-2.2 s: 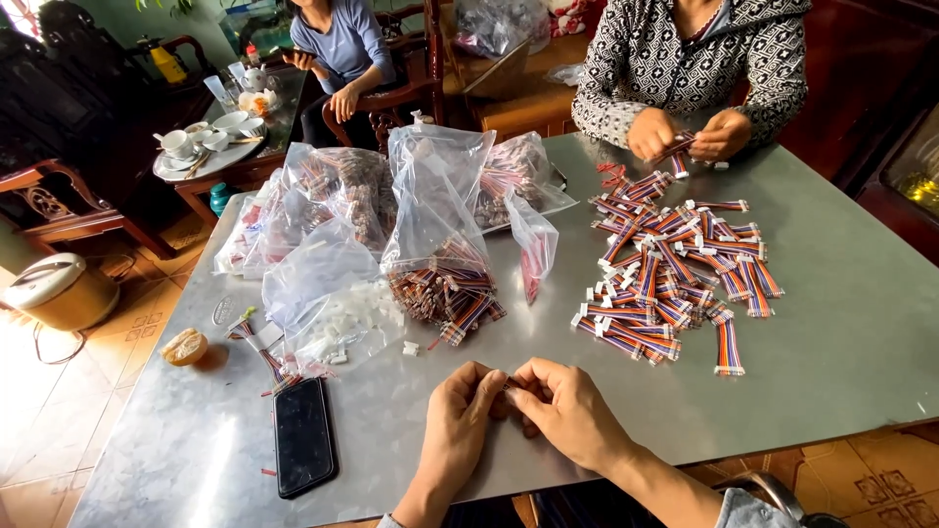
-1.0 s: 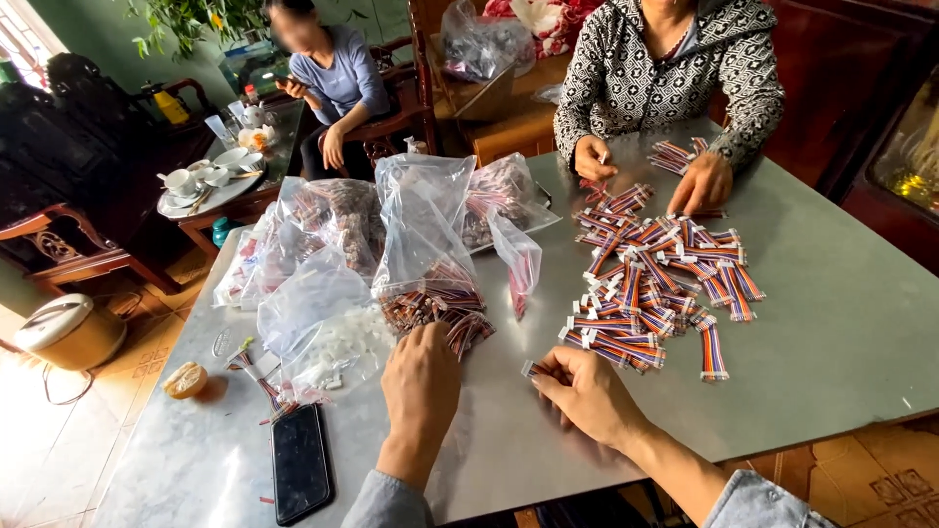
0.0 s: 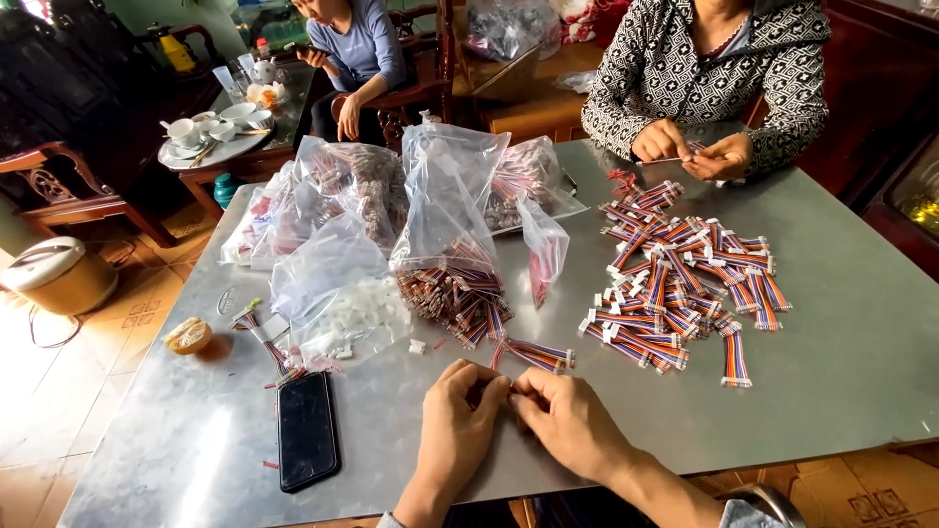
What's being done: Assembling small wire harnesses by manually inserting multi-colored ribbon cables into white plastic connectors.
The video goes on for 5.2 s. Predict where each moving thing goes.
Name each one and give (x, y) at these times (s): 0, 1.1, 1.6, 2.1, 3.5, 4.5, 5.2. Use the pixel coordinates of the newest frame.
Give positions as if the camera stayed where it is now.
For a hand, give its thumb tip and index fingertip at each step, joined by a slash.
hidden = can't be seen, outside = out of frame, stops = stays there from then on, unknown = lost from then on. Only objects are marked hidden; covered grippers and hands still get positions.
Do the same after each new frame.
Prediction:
multicolored ribbon cable with white connector: (516, 392) (613, 345) (613, 345) (613, 345) hidden hidden hidden
multicolored ribbon cable: (497, 353) (499, 344) (531, 361) (544, 388) (535, 390) (539, 381) (537, 379)
white plastic connector: (418, 346) (418, 346) (418, 346) (418, 346) (406, 350) (487, 365) (507, 373)
left hand: (504, 381)/(502, 394) (495, 373)/(478, 346) (527, 392)/(510, 360) (531, 400)/(528, 367) (422, 363)/(411, 344) (483, 365)/(491, 363) (500, 369)/(511, 362)
right hand: (514, 398)/(522, 416) (521, 375)/(523, 368) (518, 386)/(521, 393) (534, 372)/(541, 385) (521, 383)/(522, 399) (531, 377)/(534, 392) (527, 383)/(526, 396)

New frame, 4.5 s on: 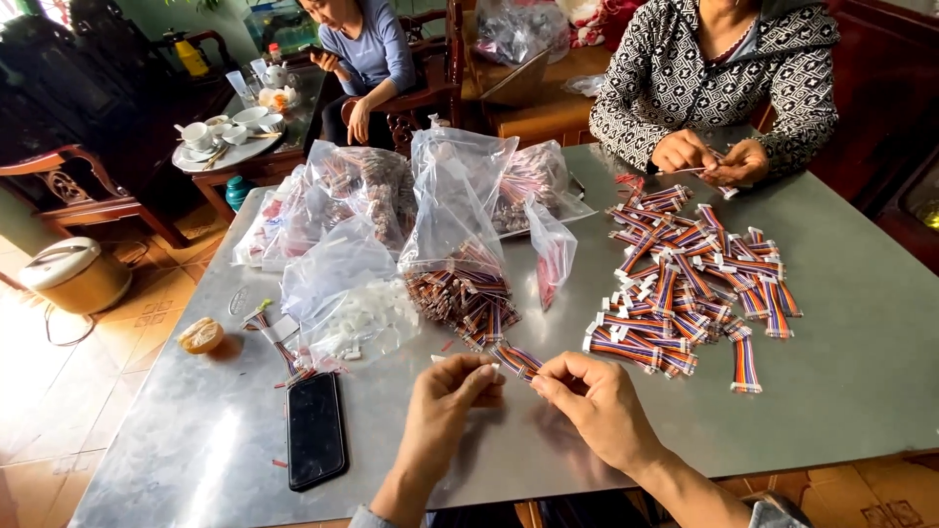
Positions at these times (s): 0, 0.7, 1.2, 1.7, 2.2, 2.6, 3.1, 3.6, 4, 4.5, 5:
white plastic connector: (494, 368) (514, 376) (518, 380) (528, 385) (525, 386) (526, 387) (526, 386) (527, 386) (527, 386) (524, 385) hidden
left hand: (490, 368)/(498, 366) (507, 372)/(518, 366) (512, 376)/(520, 370) (519, 391)/(529, 373) (518, 391)/(527, 377) (518, 390)/(528, 379) (519, 390)/(529, 376) (518, 390)/(530, 377) (516, 389)/(529, 376) (520, 376)/(524, 398) (517, 377)/(511, 405)
right hand: (538, 380)/(541, 396) (533, 386)/(533, 399) (538, 385)/(544, 404) (546, 391)/(549, 408) (546, 386)/(553, 403) (542, 389)/(541, 400) (541, 396)/(550, 410) (541, 395)/(548, 410) (536, 394)/(541, 407) (531, 390)/(530, 402) (525, 395)/(532, 408)

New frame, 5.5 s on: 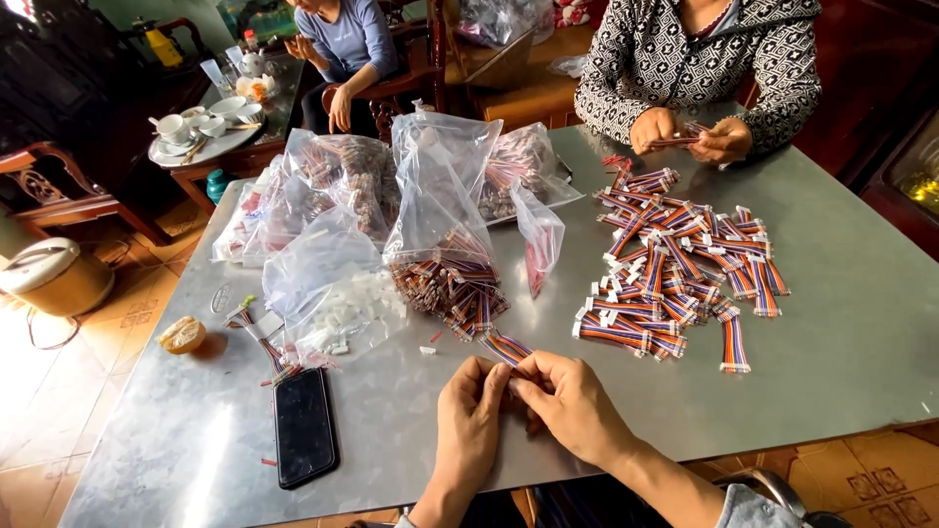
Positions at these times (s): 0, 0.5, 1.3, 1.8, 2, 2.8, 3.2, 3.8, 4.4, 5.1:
multicolored ribbon cable: (528, 378) (522, 384) (610, 332) (610, 332) (610, 332) (610, 332) (610, 332) (610, 332) hidden hidden
multicolored ribbon cable: (506, 348) (506, 348) (510, 356) (514, 340) (508, 344) (525, 365) (531, 391) (532, 419) (523, 367) (527, 364)
white plastic connector: (428, 351) (428, 351) (428, 351) (428, 351) (428, 351) (428, 351) (428, 351) (428, 351) (456, 356) (492, 363)
left hand: (504, 366)/(503, 391) (504, 367)/(502, 395) (478, 355)/(478, 346) (491, 360)/(493, 358) (508, 371)/(511, 374) (527, 392)/(527, 400) (514, 378)/(516, 371) (520, 380)/(513, 390) (482, 365)/(463, 343) (495, 369)/(491, 341)
right hand: (511, 380)/(513, 395) (509, 381)/(520, 409) (527, 384)/(546, 370) (521, 367)/(526, 370) (516, 370)/(522, 382) (515, 371)/(523, 386) (520, 369)/(526, 383) (511, 393)/(525, 409) (522, 365)/(519, 373) (528, 361)/(537, 384)

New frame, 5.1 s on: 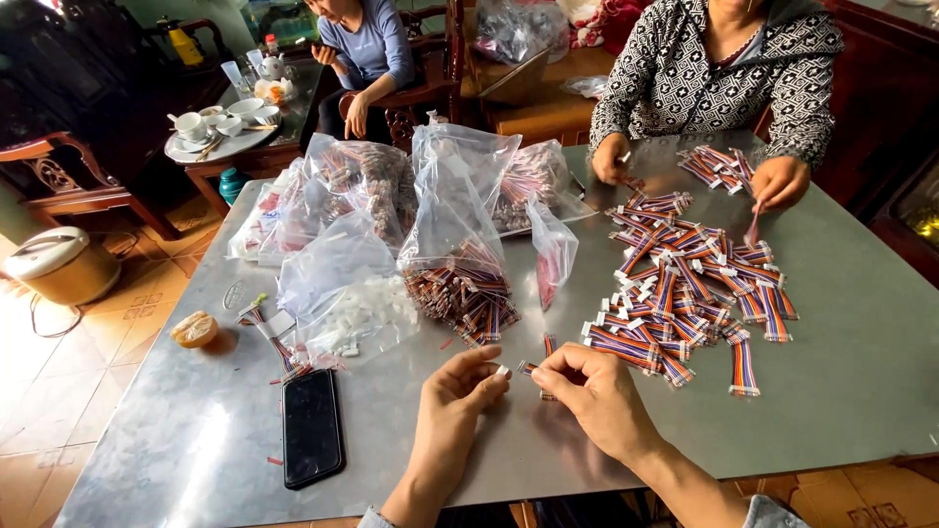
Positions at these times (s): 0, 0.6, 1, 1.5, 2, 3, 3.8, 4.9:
multicolored ribbon cable: (538, 374) (538, 382) (539, 384) (544, 393) (541, 392) (545, 391) (536, 389) (587, 361)
white plastic connector: (502, 371) (509, 374) (513, 380) (519, 388) (518, 389) (524, 389) (521, 384) (562, 354)
left hand: (504, 378)/(501, 349) (503, 373)/(512, 362) (507, 376)/(515, 369) (513, 385)/(523, 376) (510, 392)/(520, 376) (513, 392)/(526, 378) (513, 377)/(516, 398) (536, 404)/(538, 362)
right hand: (538, 372)/(546, 395) (529, 381)/(529, 397) (530, 384)/(534, 399) (535, 390)/(538, 406) (532, 391)/(540, 411) (533, 395)/(542, 409) (524, 387)/(525, 401) (568, 366)/(574, 382)

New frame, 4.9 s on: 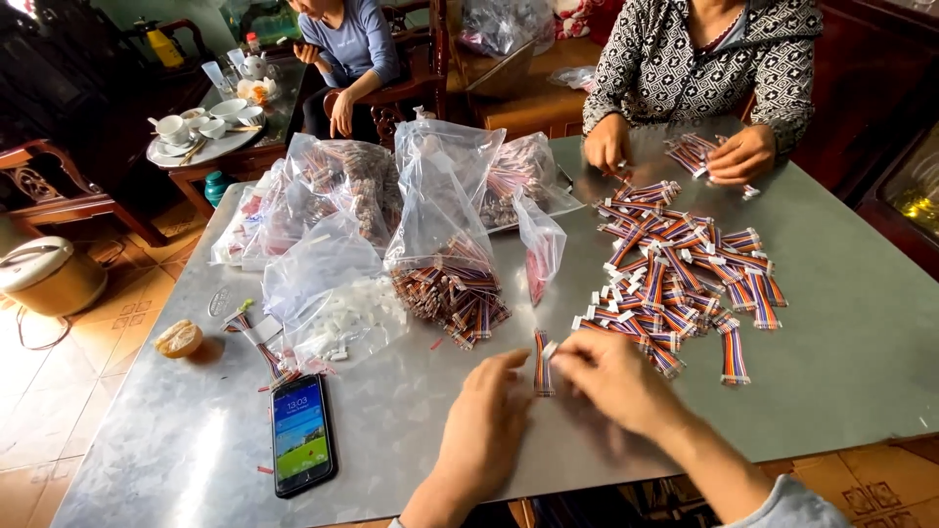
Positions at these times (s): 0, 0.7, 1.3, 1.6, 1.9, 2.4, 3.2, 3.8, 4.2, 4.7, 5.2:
multicolored ribbon cable: (575, 355) (617, 357) stops
multicolored ribbon cable: (541, 364) (500, 363) (520, 369) (518, 367) (534, 384) (517, 423) (517, 398) (517, 380) (515, 381) (520, 374) (523, 369)
white plastic connector: (550, 349) (580, 338) stops
handful of white plastic connectors: hidden hidden hidden hidden hidden hidden (360, 314) (360, 314) (355, 300) (416, 338) (422, 364)
left hand: (525, 401)/(527, 358) (471, 383)/(465, 350) (517, 395)/(490, 351) (515, 394)/(485, 346) (528, 411)/(506, 352) (513, 388)/(510, 394) (497, 375)/(497, 390) (393, 342)/(371, 321) (374, 311)/(361, 297) (444, 345)/(435, 334) (453, 391)/(455, 389)
right hand: (556, 361)/(563, 377) (531, 371)/(538, 382) (511, 393)/(514, 395) (511, 392)/(509, 391) (524, 373)/(533, 384) (501, 395)/(517, 417) (497, 389)/(502, 407) (504, 376)/(506, 392) (500, 379)/(505, 396) (507, 372)/(508, 387) (515, 369)/(515, 379)

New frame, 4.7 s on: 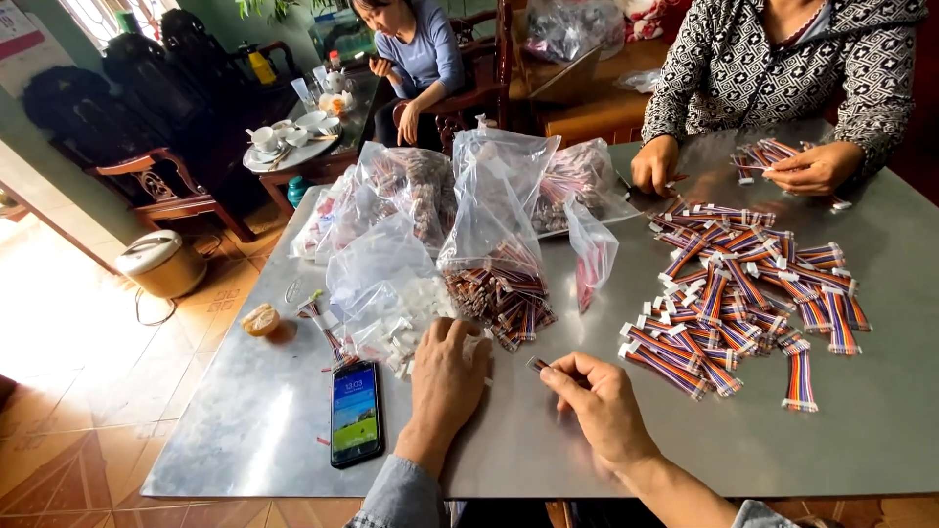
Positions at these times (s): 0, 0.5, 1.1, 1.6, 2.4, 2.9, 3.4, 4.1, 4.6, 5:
multicolored ribbon cable: (549, 371) (557, 367) (563, 368) (560, 379) (562, 383) (560, 390) (565, 394) (561, 394) (568, 394) (563, 387)
white plastic connector: hidden (483, 386) (524, 374) (534, 376) (535, 379) (542, 386) (549, 391) (544, 392) (543, 391) (538, 382)
handful of white plastic connectors: (458, 331) (459, 356) stops
left hand: (486, 342)/(479, 331) (492, 387)/(494, 385) (520, 372)/(529, 363) (527, 371)/(535, 368) (527, 371)/(539, 369) (535, 378)/(546, 373) (537, 394)/(549, 378) (534, 393)/(546, 384) (533, 392)/(547, 382) (528, 376)/(539, 375)
right hand: (545, 373)/(545, 388) (553, 371)/(552, 381) (559, 370)/(565, 387) (555, 380)/(550, 393) (554, 384)/(554, 397) (559, 389)/(568, 409) (566, 395)/(569, 411) (552, 395)/(557, 412) (556, 399)/(561, 412) (548, 389)/(554, 405)

